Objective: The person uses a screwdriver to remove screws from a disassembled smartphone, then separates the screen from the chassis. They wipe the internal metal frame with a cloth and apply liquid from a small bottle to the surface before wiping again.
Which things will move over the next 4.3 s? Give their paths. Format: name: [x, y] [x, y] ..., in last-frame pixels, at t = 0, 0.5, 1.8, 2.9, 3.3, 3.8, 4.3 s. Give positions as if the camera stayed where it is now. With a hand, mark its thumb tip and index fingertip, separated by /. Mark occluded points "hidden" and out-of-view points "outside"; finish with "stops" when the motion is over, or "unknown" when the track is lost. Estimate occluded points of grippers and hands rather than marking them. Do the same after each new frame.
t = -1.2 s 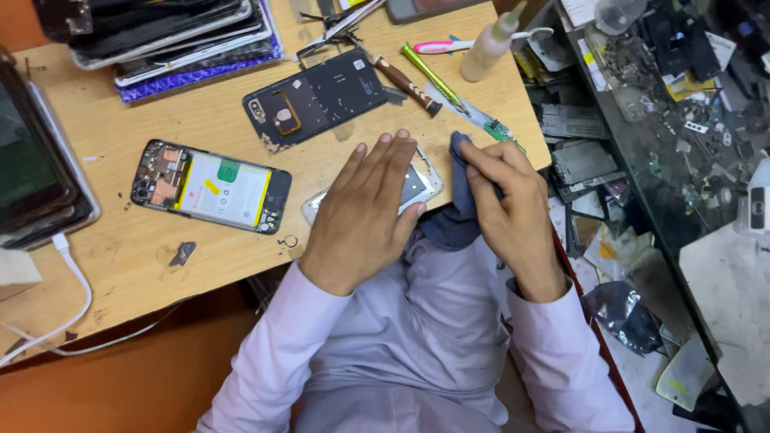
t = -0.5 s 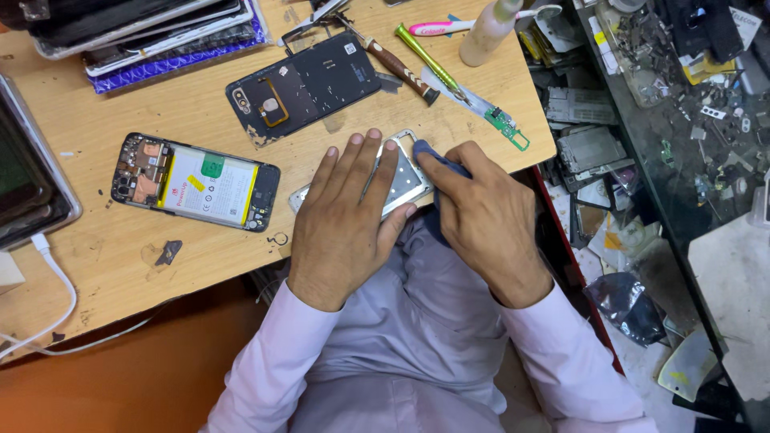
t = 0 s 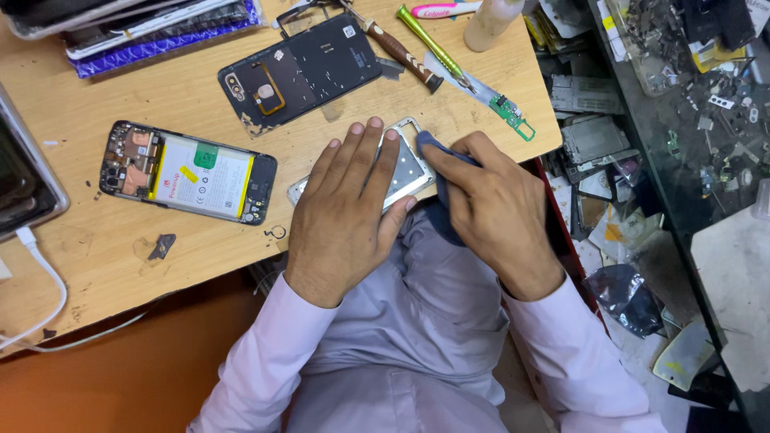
dark blue cloth: [440, 192] [531, 125] [488, 220] [486, 229] [495, 241] [503, 248] [590, 93]
small translucent squeeze bottle: [492, 20] [492, 20] [494, 179] [492, 183] [504, 201] [526, 209] [663, 17]
left hand: [410, 206]/[390, 136] [408, 208]/[389, 141] [396, 201]/[398, 160] [397, 201]/[397, 159] [396, 198]/[399, 157] [399, 196]/[403, 156] [556, 248]/[585, 226]
right hand: [450, 177]/[429, 151] [506, 63]/[578, 14] [462, 195]/[492, 154] [463, 202]/[494, 162] [475, 218]/[506, 177] [502, 208]/[525, 175] outside

